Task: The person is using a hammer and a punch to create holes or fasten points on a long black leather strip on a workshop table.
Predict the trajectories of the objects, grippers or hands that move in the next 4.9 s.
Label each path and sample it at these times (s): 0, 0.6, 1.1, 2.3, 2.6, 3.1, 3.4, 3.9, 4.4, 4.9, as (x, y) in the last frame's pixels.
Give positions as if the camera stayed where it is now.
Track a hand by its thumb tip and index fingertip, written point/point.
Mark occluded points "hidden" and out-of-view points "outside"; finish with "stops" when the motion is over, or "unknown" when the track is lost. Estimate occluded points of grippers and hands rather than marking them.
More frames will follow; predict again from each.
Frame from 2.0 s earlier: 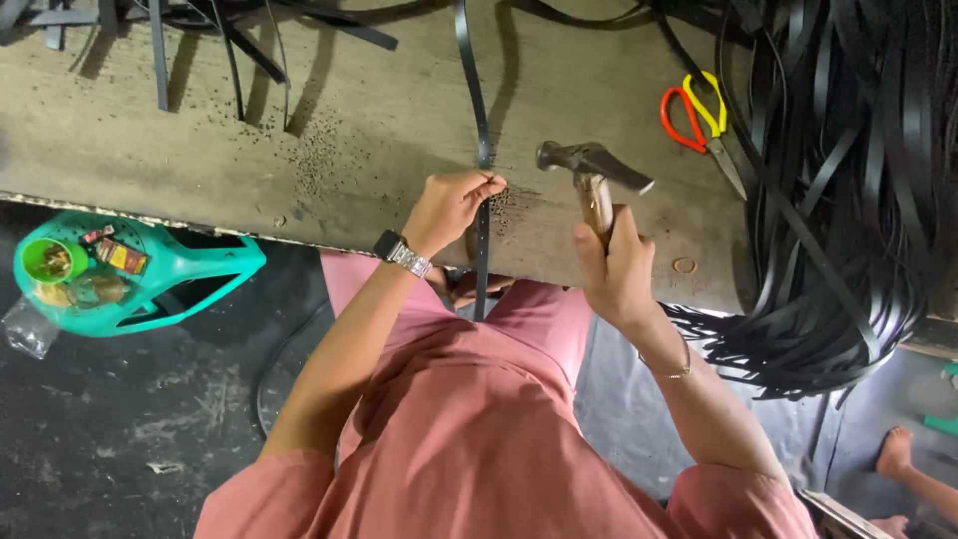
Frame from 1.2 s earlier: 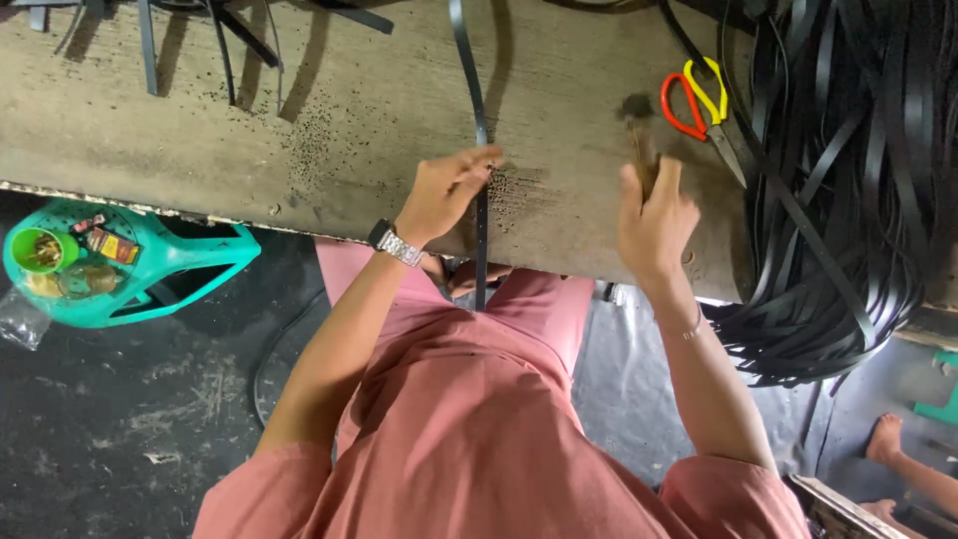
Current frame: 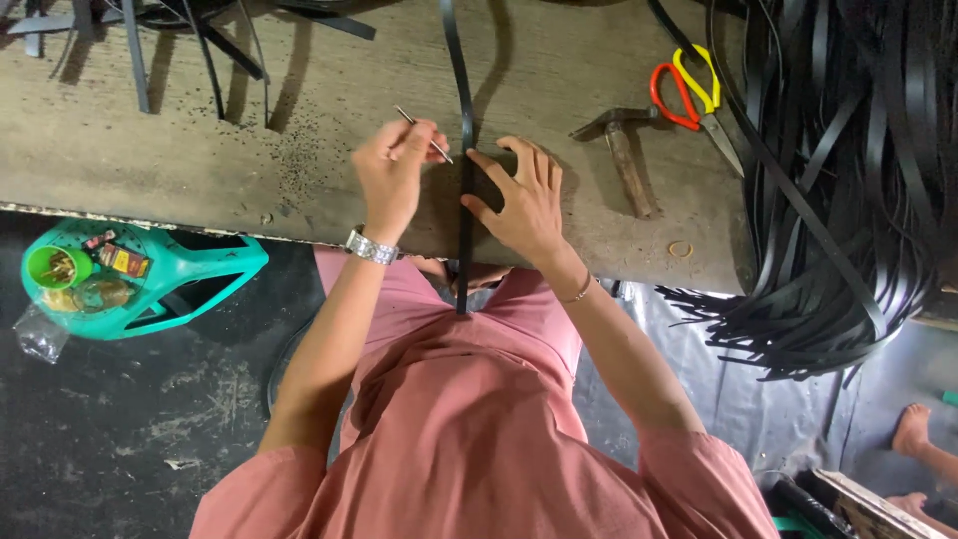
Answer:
wooden-handled hammer: (623, 154) (623, 154) (623, 154) (563, 173) (517, 175) (612, 195) (617, 160) (611, 152) stops
thin metal hole punch: (425, 136) (451, 153) (462, 152) (475, 167) (478, 172) (476, 172) (474, 170) (472, 169) (427, 132) (442, 137)
left hand: (424, 125)/(432, 127) (459, 151)/(463, 154) (471, 152)/(473, 161) (469, 170)/(474, 181) (480, 177)/(471, 187) (482, 179)/(476, 181) (481, 177)/(477, 179) (473, 171)/(479, 160) (433, 125)/(440, 137) (453, 133)/(459, 139)
right hand: (462, 199)/(470, 155) (459, 221)/(477, 171) (459, 219)/(480, 174) (543, 212)/(565, 214) (525, 217)/(550, 212) (547, 226)/(562, 237) (601, 200)/(621, 219) (524, 183)/(522, 164) (473, 187)/(480, 180) (462, 191)/(477, 169)

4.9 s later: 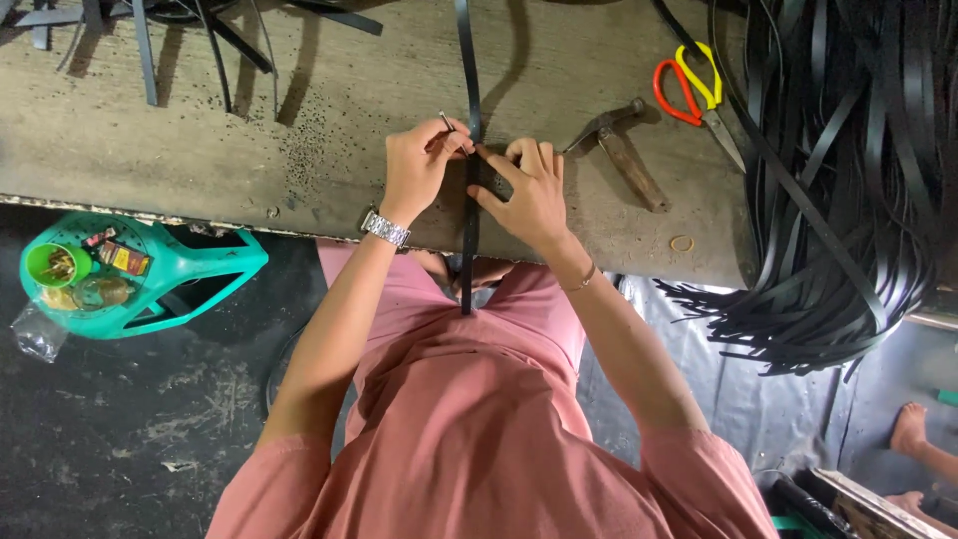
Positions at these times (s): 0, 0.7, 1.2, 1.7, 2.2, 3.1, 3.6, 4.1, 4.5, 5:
wooden-handled hammer: (620, 151) (620, 151) (620, 151) (597, 143) (521, 148) (680, 130) (590, 135) (614, 136) stops
thin metal hole punch: (454, 130) (460, 126) (474, 136) (481, 138) (481, 149) (482, 152) (480, 149) (479, 146) (431, 83) (461, 106)
long black leather strip: (474, 123) (477, 119) (474, 119) (474, 119) (474, 119) (474, 119) (474, 119) (473, 117) (471, 108) (475, 101)
left hand: (465, 126)/(470, 132) (474, 128)/(476, 132) (480, 138)/(478, 148) (481, 144)/(480, 157) (484, 151)/(480, 162) (490, 158)/(488, 159) (480, 150)/(488, 144) (489, 149)/(486, 150) (427, 71)/(438, 83) (463, 101)/(467, 108)
right hand: (471, 185)/(487, 163) (474, 186)/(491, 165) (596, 166)/(613, 135) (597, 175)/(614, 178) (527, 190)/(547, 194) (629, 188)/(619, 226) (585, 170)/(606, 168) (489, 170)/(500, 157) (475, 172)/(480, 138) (475, 172)/(484, 139)

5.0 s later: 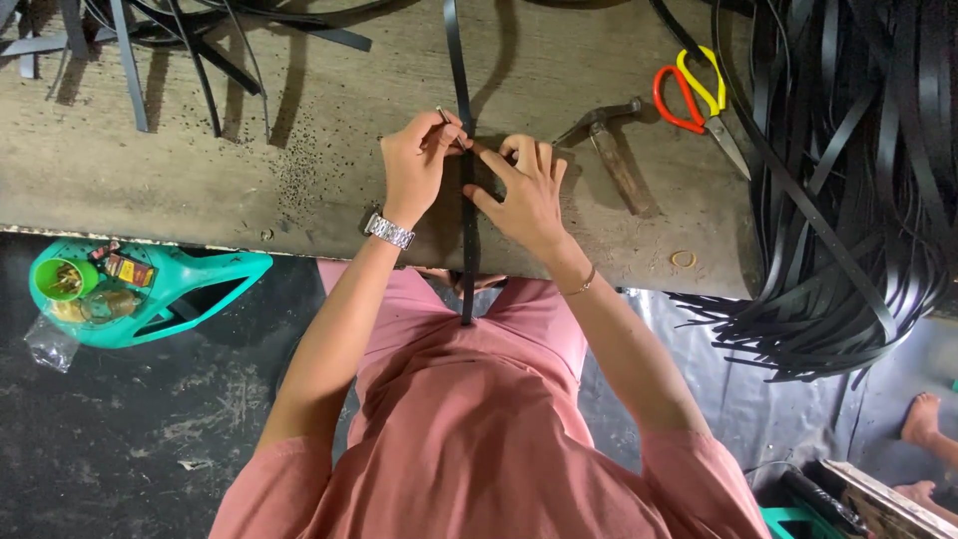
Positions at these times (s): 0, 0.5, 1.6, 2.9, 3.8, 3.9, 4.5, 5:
wooden-handled hammer: (611, 150) (611, 150) (615, 140) (528, 142) (597, 145) stops
thin metal hole punch: (451, 124) (454, 126) (469, 142) (477, 152) (472, 148) (466, 144) (437, 144) (451, 150)
long black leather strip: (465, 118) (466, 119) (463, 117) (463, 117) (461, 117) (463, 118) (466, 136) (467, 140)
left hand: (452, 120)/(458, 126) (456, 123)/(461, 128) (467, 144)/(476, 151) (472, 154)/(469, 160) (480, 152)/(471, 153) (477, 148)/(468, 150) (435, 134)/(443, 138) (454, 144)/(458, 148)
right hand: (469, 189)/(476, 155) (468, 187)/(482, 159) (622, 163)/(641, 161) (529, 190)/(556, 202) (473, 172)/(486, 167) (467, 170)/(484, 162) (461, 211)/(478, 177) (465, 224)/(477, 179)

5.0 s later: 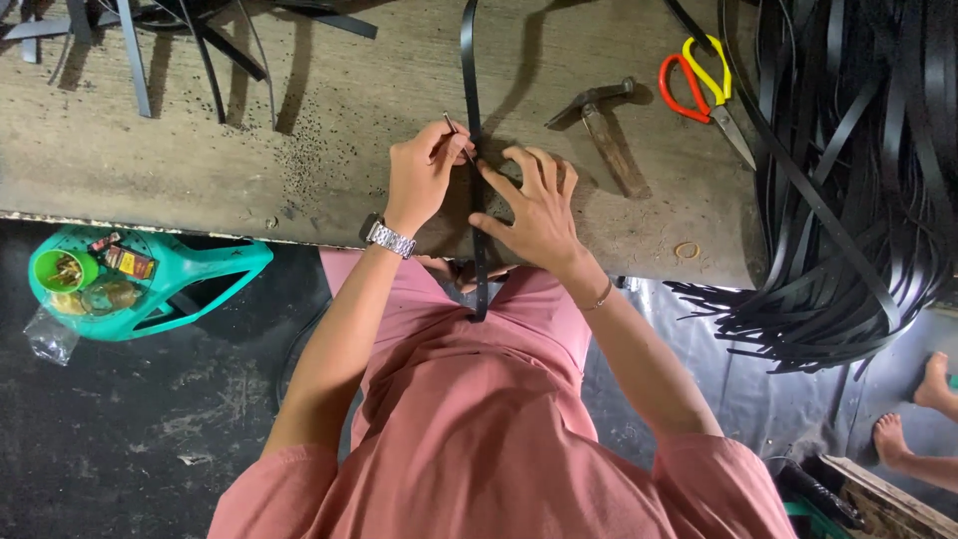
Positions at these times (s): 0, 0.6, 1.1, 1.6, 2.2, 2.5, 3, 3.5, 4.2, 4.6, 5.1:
wooden-handled hammer: (605, 133) (605, 133) (605, 133) (605, 133) (584, 133) (512, 169) (562, 155) (658, 195) (621, 131) stops
thin metal hole punch: (458, 138) (458, 139) (460, 141) (472, 149) (479, 148) (477, 161) (481, 153) (481, 154) (477, 159) (448, 117) (456, 111)
long black leather strip: (474, 127) (475, 128) (477, 128) (472, 124) (472, 124) (472, 124) (472, 124) (472, 124) (472, 124) (469, 116) (474, 102)
left hand: (461, 131)/(465, 136) (460, 136)/(465, 141) (466, 143)/(469, 147) (480, 152)/(477, 160) (482, 157)/(477, 167) (481, 160)/(471, 172) (477, 162)/(474, 172) (484, 163)/(478, 170) (483, 163)/(483, 157) (447, 106)/(452, 120) (462, 108)/(465, 115)
right hand: (471, 212)/(484, 168) (473, 195)/(490, 168) (473, 195)/(493, 171) (493, 184)/(506, 152) (584, 167)/(609, 157) (519, 206)/(550, 194) (549, 203)/(576, 207) (579, 231)/(591, 230) (538, 172)/(542, 145) (469, 179)/(474, 147) (468, 178)/(479, 132)

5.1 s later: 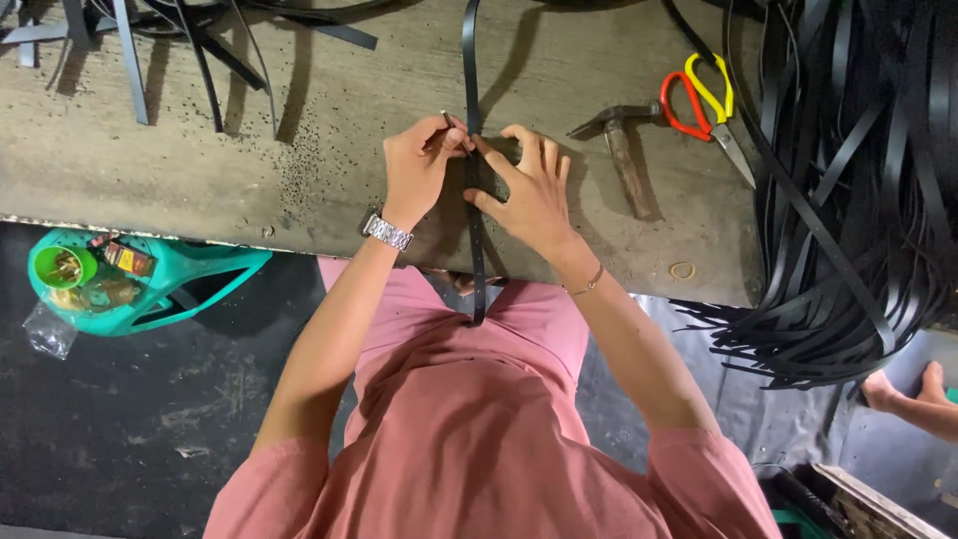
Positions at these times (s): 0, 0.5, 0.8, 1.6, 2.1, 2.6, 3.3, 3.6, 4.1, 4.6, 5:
wooden-handled hammer: (623, 153) (623, 153) (623, 153) (525, 144) (571, 134) (579, 149) (537, 156) (534, 164) (590, 141) stops
thin metal hole punch: (455, 127) (457, 132) (467, 138) (474, 145) (478, 150) (483, 155) (470, 156) (480, 161) (473, 164) (471, 163) (383, 105)
long black leather strip: (473, 120) (473, 118) (454, 130) (454, 130) (454, 130) (454, 130) (454, 130) (454, 130) (454, 130) (449, 134) (454, 155)
left hand: (461, 125)/(464, 131) (466, 135)/(464, 141) (466, 142)/(473, 150) (470, 149)/(473, 163) (479, 154)/(474, 167) (474, 159)/(474, 168) (477, 162)/(470, 174) (480, 161)/(478, 170) (472, 158)/(481, 158) (479, 164)/(470, 165) (389, 90)/(396, 103)
right hand: (467, 193)/(479, 147) (463, 195)/(478, 143) (536, 165)/(553, 134) (528, 181)/(549, 174) (524, 192)/(548, 176) (563, 194)/(577, 199) (522, 193)/(548, 176) (541, 195)/(565, 206) (577, 171)/(602, 169) (474, 189)/(482, 184) (467, 185)/(482, 169)

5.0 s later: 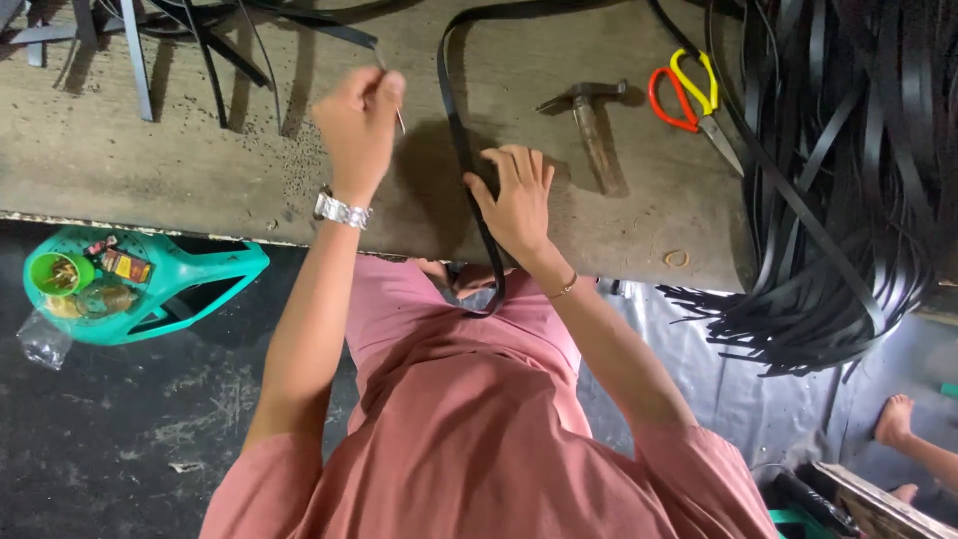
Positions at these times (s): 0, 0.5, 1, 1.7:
thin metal hole punch: (391, 94) (446, 145) (441, 156) (441, 156)
long black leather strip: (460, 139) (482, 151) (511, 159) (530, 152)
left hand: (397, 79)/(401, 95) (448, 153)/(460, 158) (489, 175)/(505, 163) (501, 173)/(533, 159)
right hand: (469, 176)/(483, 162) (492, 176)/(492, 166) (512, 187)/(513, 177) (543, 187)/(532, 165)

